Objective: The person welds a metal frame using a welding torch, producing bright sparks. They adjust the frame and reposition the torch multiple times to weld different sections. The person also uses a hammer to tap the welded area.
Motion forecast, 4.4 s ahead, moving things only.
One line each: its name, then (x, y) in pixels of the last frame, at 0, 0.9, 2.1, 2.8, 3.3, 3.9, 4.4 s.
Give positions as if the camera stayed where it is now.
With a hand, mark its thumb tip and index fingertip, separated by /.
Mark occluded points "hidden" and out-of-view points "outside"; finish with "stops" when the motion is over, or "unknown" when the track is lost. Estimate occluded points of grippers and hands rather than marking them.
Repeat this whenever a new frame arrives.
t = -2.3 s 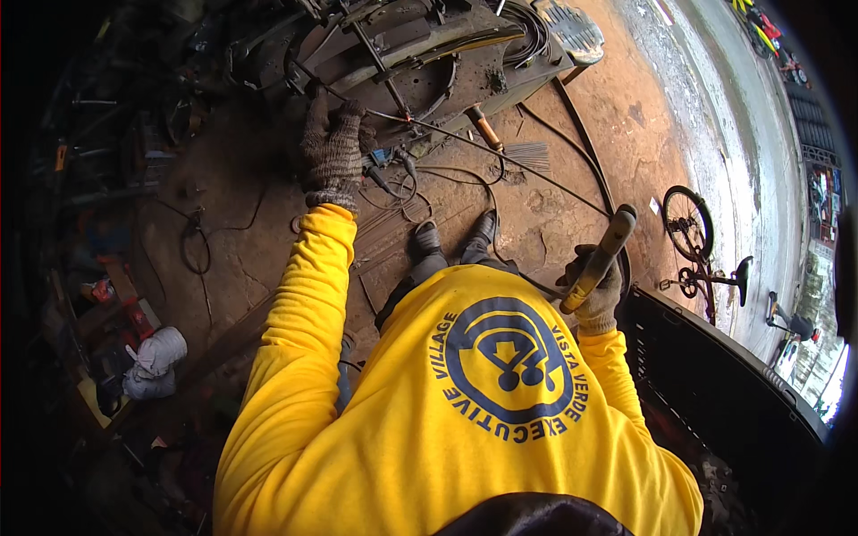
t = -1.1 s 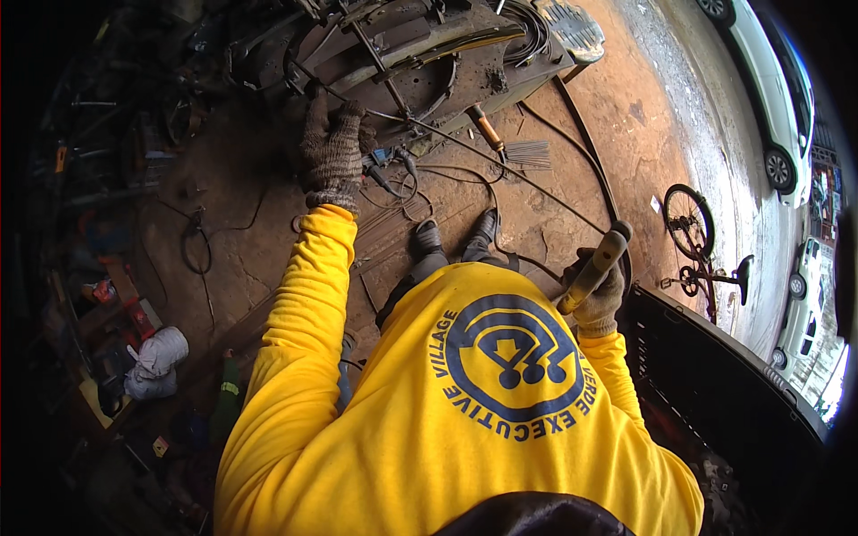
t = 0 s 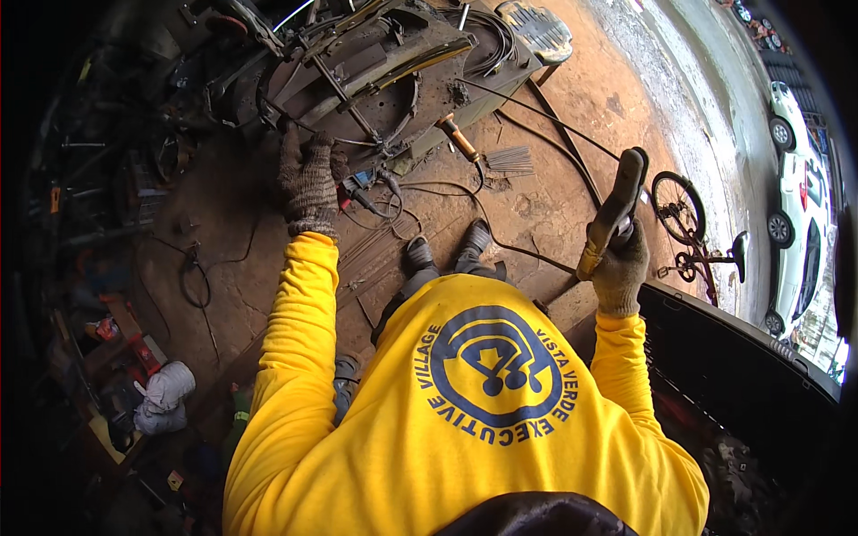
welding electrode holder with rod: (614, 212) (621, 210) (608, 282) (590, 271) stops
right hand: (589, 233)/(606, 215) (615, 232)/(623, 222) (581, 292)/(593, 273) (562, 282)/(577, 261) stops

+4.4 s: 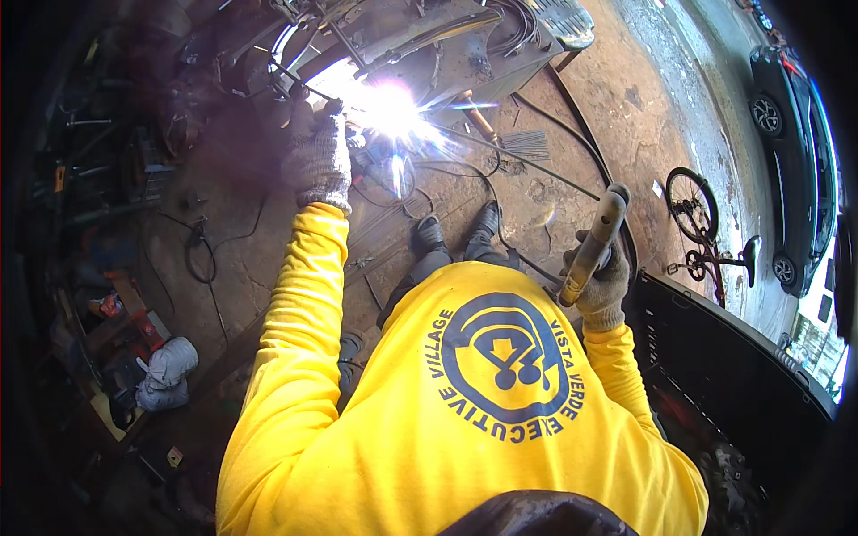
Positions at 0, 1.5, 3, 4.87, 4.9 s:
welding electrode holder with rod: (595, 245) (594, 251) (615, 208) (671, 185) (676, 176)
left hand: (337, 106)/(311, 93) (344, 104)/(310, 91) (346, 74)/(318, 61) (350, 59)/(314, 47) (352, 58)/(315, 47)
right hand: (567, 256)/(583, 235) (566, 259)/(580, 240) (583, 214)/(600, 196) (645, 191)/(652, 160) (649, 185)/(653, 151)

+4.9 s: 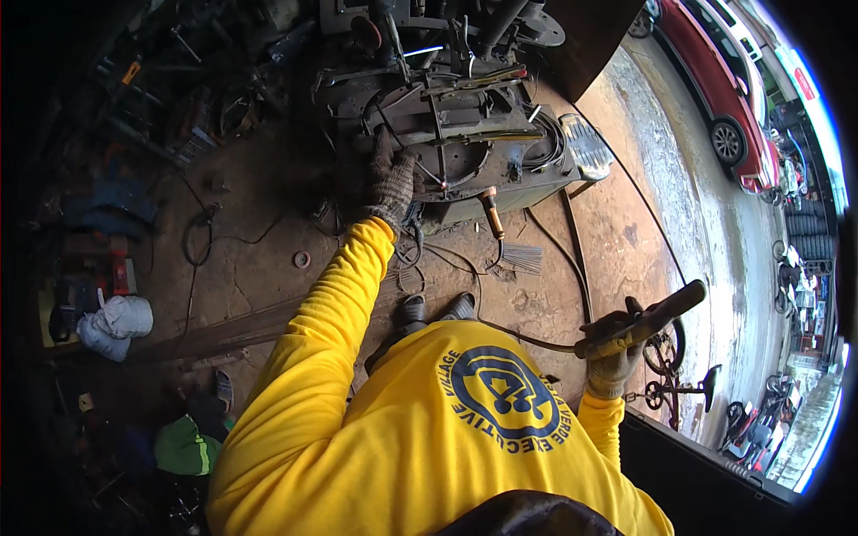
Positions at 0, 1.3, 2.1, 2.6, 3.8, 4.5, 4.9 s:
welding electrode holder with rod: (643, 322) (596, 172) (605, 159) (622, 172) (608, 186) (608, 190) (606, 195)
left hand: (413, 152)/(386, 126) (392, 117)/(398, 125) (394, 127)/(401, 127) (366, 132)/(368, 88) (396, 130)/(405, 130) (395, 150)/(406, 128) (394, 156)/(409, 131)
right hand: (619, 327)/(631, 299) (565, 192)/(573, 171) (564, 176)/(579, 167) (590, 180)/(585, 180) (564, 190)/(577, 184) (574, 191)/(574, 188) (577, 190)/(574, 188)

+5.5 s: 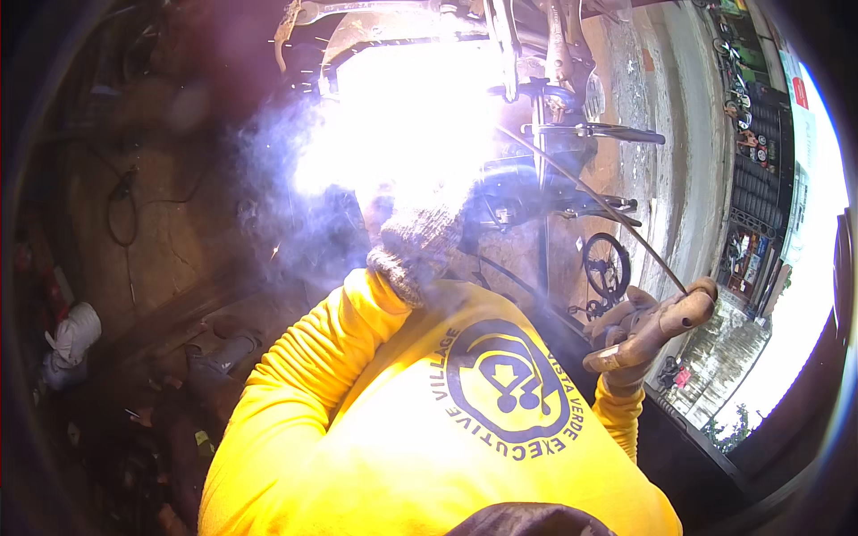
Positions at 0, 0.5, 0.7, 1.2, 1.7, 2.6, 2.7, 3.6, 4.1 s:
right hand: (588, 349)/(700, 306) (624, 331)/(630, 291) (618, 322)/(626, 292) (621, 317)/(627, 290) (623, 323)/(634, 288) (580, 347)/(670, 307) (591, 334)/(658, 302) (626, 323)/(636, 288) (628, 316)/(630, 291)

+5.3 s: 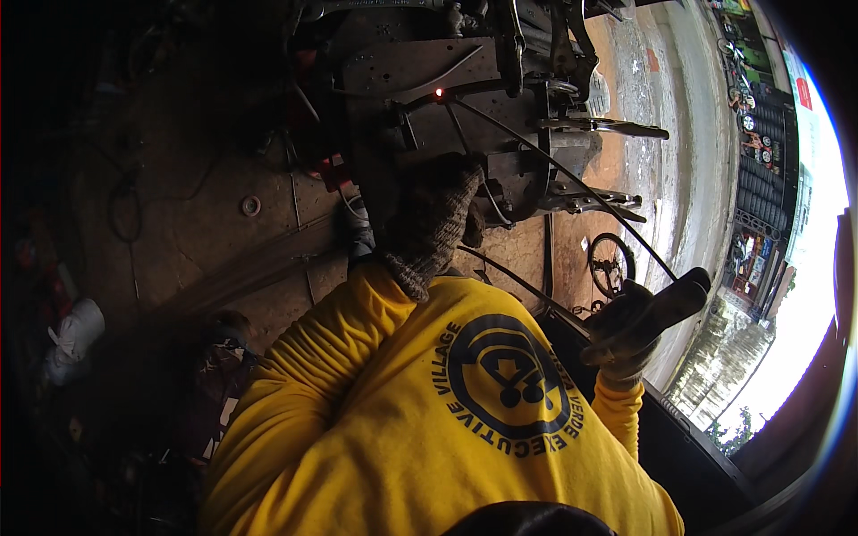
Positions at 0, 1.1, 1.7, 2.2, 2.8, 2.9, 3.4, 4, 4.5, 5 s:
welding electrode holder with rod: (650, 319) (661, 325) (650, 352) (672, 334) (670, 246) (678, 243) (759, 186) (762, 42) (695, 14) (698, 14)
left hand: (454, 196)/(478, 165) (470, 172)/(472, 152) (436, 177)/(449, 146) (450, 162)/(441, 164) (415, 247)/(401, 230) (404, 270)/(393, 257) (367, 332)/(359, 319) (407, 340)/(401, 333) (446, 348)/(438, 345) (417, 301)/(406, 292)
right hand: (617, 306)/(623, 283) (631, 324)/(631, 303) (629, 371)/(640, 322) (672, 347)/(677, 314) (675, 258)/(671, 250) (680, 252)/(676, 243) (757, 178)/(750, 167) unknown

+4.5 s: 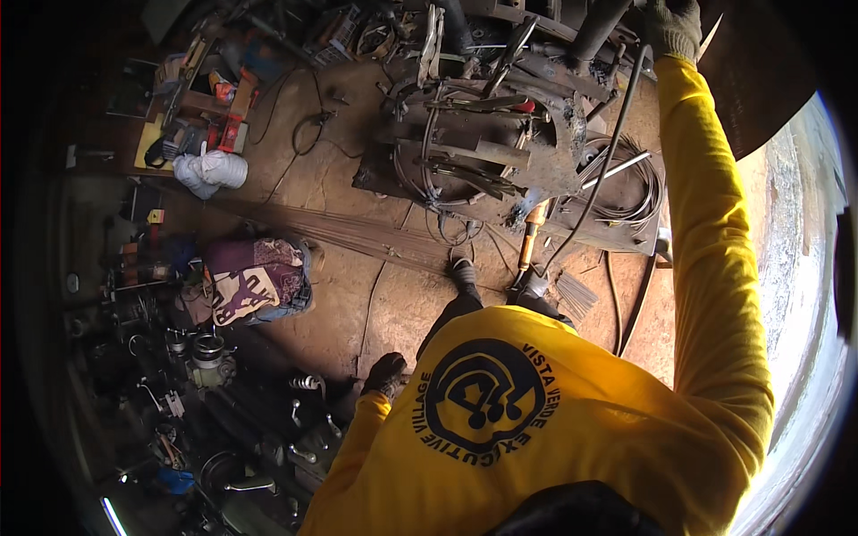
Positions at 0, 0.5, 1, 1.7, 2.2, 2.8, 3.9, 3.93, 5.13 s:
short curved metal rod: hidden hidden hidden hidden hidden (537, 223) (476, 139) (474, 139) (494, 147)
left hand: (402, 363)/(401, 359) (382, 267)/(384, 260) (398, 94)/(403, 86) (402, 94)/(407, 90) (379, 103)/(385, 93) (449, 259)/(468, 227) (449, 246)/(451, 215) (448, 246)/(450, 215) (434, 253)/(439, 231)
right hand: outside (655, 105)/(671, 110) (569, 365)/(566, 369) (552, 344)/(552, 347) (546, 348)/(550, 351) (472, 254)/(478, 238) (461, 184)/(466, 179) (459, 187)/(466, 182) (468, 190)/(465, 174)

